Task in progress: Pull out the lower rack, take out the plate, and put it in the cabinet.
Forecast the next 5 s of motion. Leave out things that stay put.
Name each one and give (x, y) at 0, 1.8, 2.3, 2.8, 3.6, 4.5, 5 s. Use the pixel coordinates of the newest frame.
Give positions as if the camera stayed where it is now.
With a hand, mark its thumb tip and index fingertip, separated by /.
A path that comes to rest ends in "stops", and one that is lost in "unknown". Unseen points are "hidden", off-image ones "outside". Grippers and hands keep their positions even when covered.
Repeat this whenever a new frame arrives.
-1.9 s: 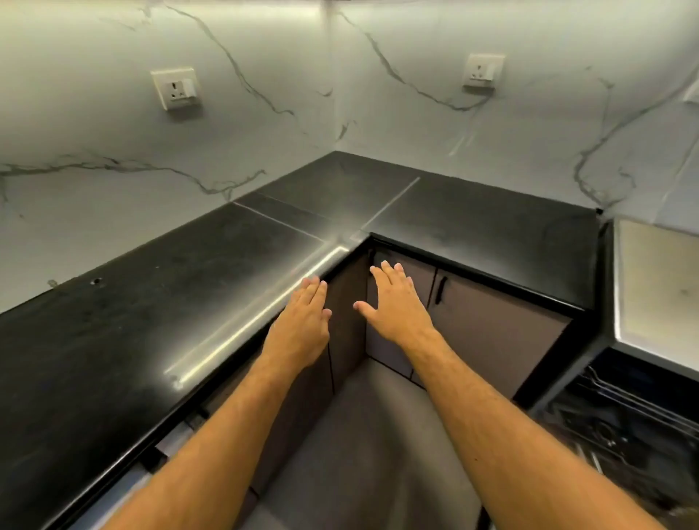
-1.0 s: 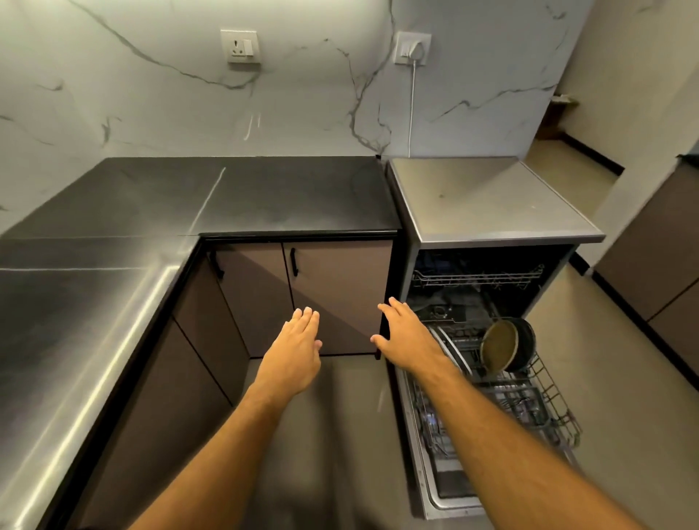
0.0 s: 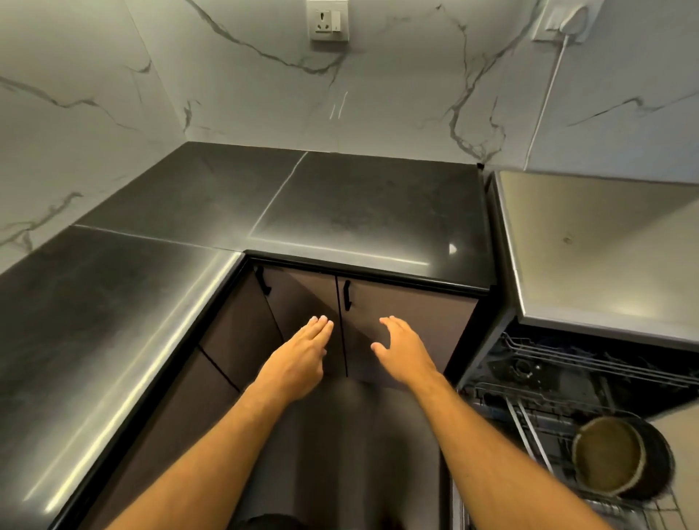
brown cabinet door with white inside: (406, 317) (428, 353) (451, 374) (465, 382) (445, 398) stops
left hand: (321, 345)/(330, 311) (361, 371)/(374, 371) (432, 417)/(440, 419) (497, 446)/(505, 441) (645, 511)/(638, 507) (677, 461)/(660, 450) (674, 474)/(656, 466)
right hand: (374, 343)/(383, 317) (350, 380)/(365, 388) (433, 429)/(457, 400) (510, 459)/(509, 461) (665, 527)/(662, 495) outside outside

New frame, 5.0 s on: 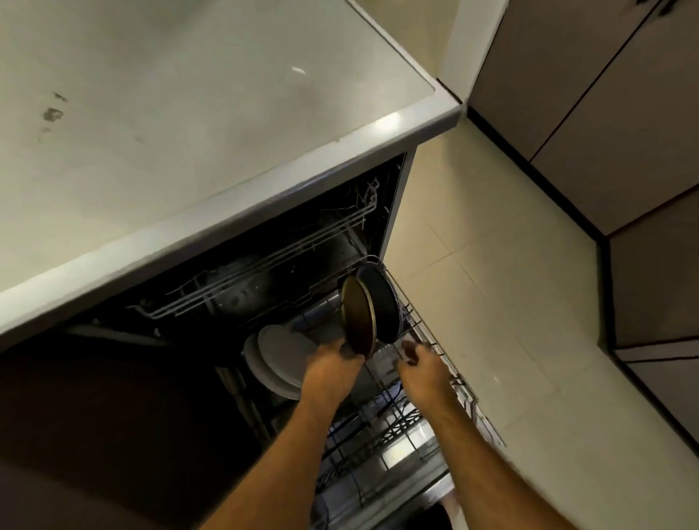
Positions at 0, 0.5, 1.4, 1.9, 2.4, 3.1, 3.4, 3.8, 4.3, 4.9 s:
mustard speckled plate: (357, 316) (358, 305) (330, 333) (248, 410) outside hidden hidden outside outside outside
dark gray speckled plate: (382, 303) (384, 300) (371, 339) (344, 405) outside hidden outside outside outside outside
left hand: (362, 354)/(354, 348) (388, 323)/(367, 313) (348, 357)/(350, 351) (256, 507)/(265, 452) outside unknown
right hand: (399, 357)/(400, 343) (398, 313)/(392, 319) (394, 378)/(390, 369) (380, 481)/(381, 442) outside outside outside outside (18, 430)/(26, 411) (52, 344)/(53, 339)

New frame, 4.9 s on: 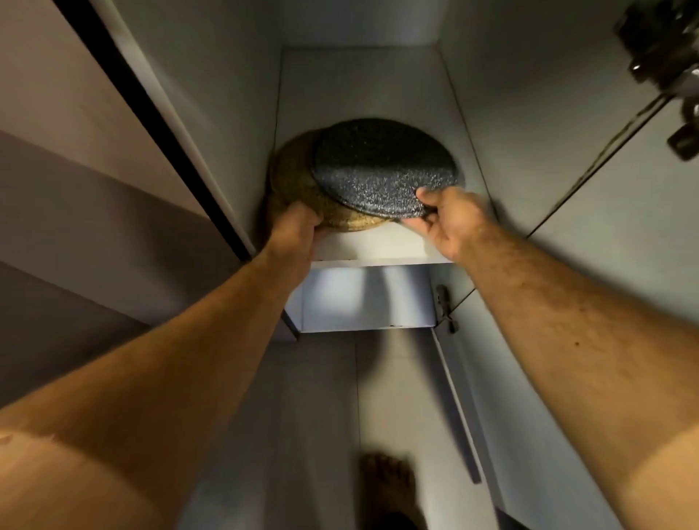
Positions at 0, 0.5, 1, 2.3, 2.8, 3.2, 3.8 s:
mustard speckled plate: (308, 184) (308, 130) (306, 111) (320, 98) (325, 90) stops
dark gray speckled plate: (384, 168) (375, 130) (368, 116) (387, 94) (403, 84) stops
left hand: (319, 215)/(314, 186) (310, 149)/(298, 134) (367, 150)/(317, 112) (352, 128)/(343, 127) (351, 184)/(350, 172) (381, 262)/(363, 245) unknown
right hand: (412, 196)/(414, 191) (397, 131)/(429, 136) (370, 139)/(393, 117) (389, 124)/(396, 109) (406, 164)/(410, 166) (425, 252)/(423, 245) unknown

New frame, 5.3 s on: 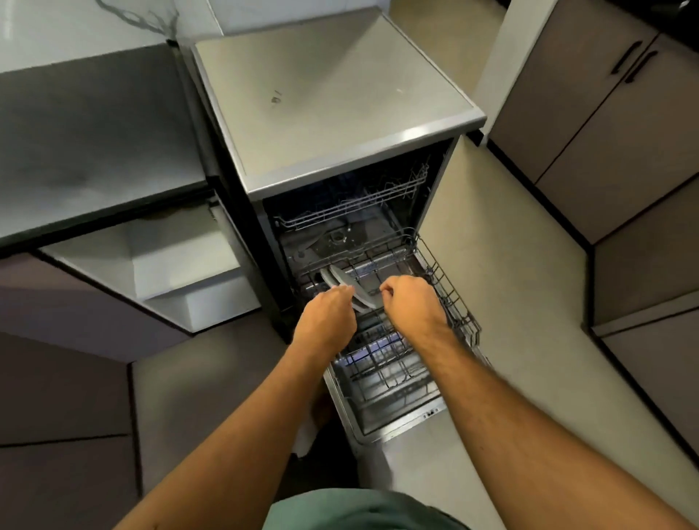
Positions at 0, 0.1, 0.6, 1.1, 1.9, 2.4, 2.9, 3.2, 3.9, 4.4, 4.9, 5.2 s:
white plate: (332, 283) (332, 283) (332, 283) (332, 283) (336, 285) (332, 287) (331, 283) (334, 261) (327, 206) (262, 244) (106, 347) outside
white plate: (353, 285) (353, 285) (353, 285) (353, 285) (352, 284) (353, 288) (369, 288) (390, 256) (407, 197) (360, 208) (237, 275) (134, 315)
left hand: (346, 301)/(350, 301) (352, 293)/(358, 288) (356, 281)/(358, 274) (351, 292)/(355, 294) (345, 285)/(336, 289) (339, 289)/(330, 288) (337, 292)/(328, 289) (336, 279)/(329, 272) (329, 229)/(319, 218) (276, 283)/(262, 261) (112, 389)/(103, 359) outside
right hand: (385, 288)/(381, 289) (388, 278)/(384, 278) (387, 276)/(385, 274) (379, 293)/(375, 293) (365, 293)/(366, 305) (361, 297)/(365, 305) (381, 303)/(382, 304) (404, 276)/(404, 272) (426, 224)/(430, 216) (396, 242)/(398, 229) (266, 314)/(275, 295) (163, 352)/(182, 328)

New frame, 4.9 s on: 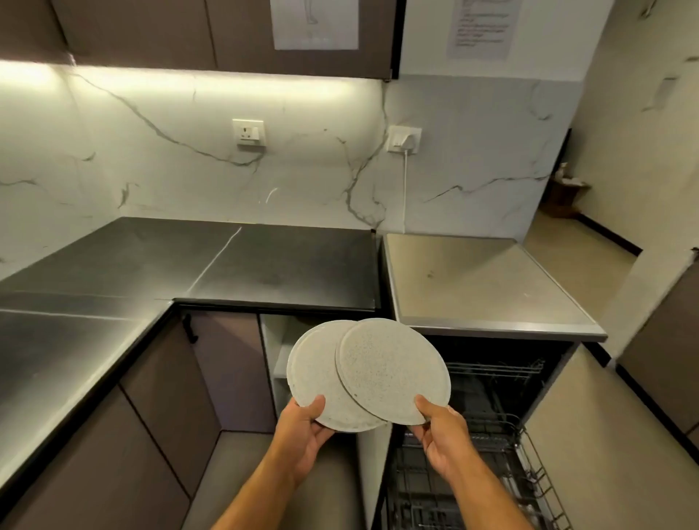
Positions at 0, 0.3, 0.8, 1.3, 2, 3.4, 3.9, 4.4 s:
white plate: (321, 375) (241, 374) (203, 392) (244, 376) (273, 374) hidden (297, 341) (297, 339)
white plate: (393, 370) (318, 369) (278, 390) (300, 382) (312, 380) (322, 343) (329, 344) (328, 343)
left hand: (317, 400)/(313, 383) (243, 399)/(243, 383) (207, 423)/(210, 410) (243, 411)/(242, 403) (272, 402)/(271, 396) unknown
right hand: (409, 402)/(414, 395) (334, 398)/(344, 391) (294, 417)/(306, 410) (315, 408)/(323, 403) (323, 403)/(327, 396) (335, 359)/(338, 359) (337, 356)/(341, 365) (336, 357)/(339, 367)

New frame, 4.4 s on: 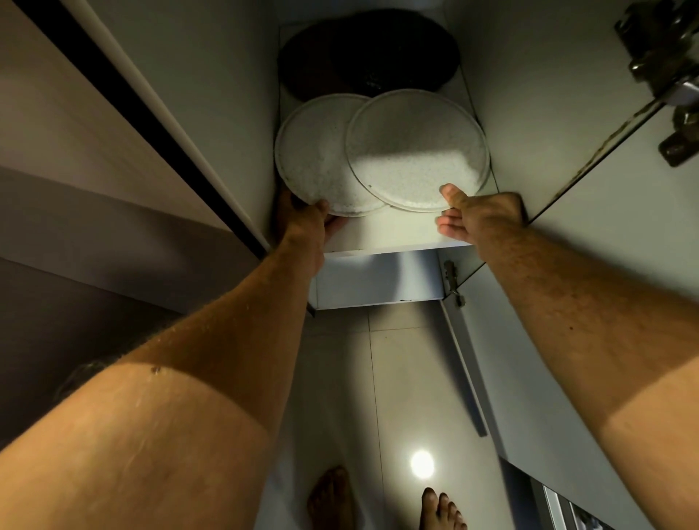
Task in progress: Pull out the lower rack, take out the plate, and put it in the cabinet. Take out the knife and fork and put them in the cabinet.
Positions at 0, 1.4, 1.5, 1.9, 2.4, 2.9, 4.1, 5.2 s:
right hand: (438, 187)/(444, 211) (439, 190)/(445, 207) (438, 192)/(447, 208) (461, 205)/(451, 212) (445, 254)/(433, 238) (575, 379)/(530, 301) unknown

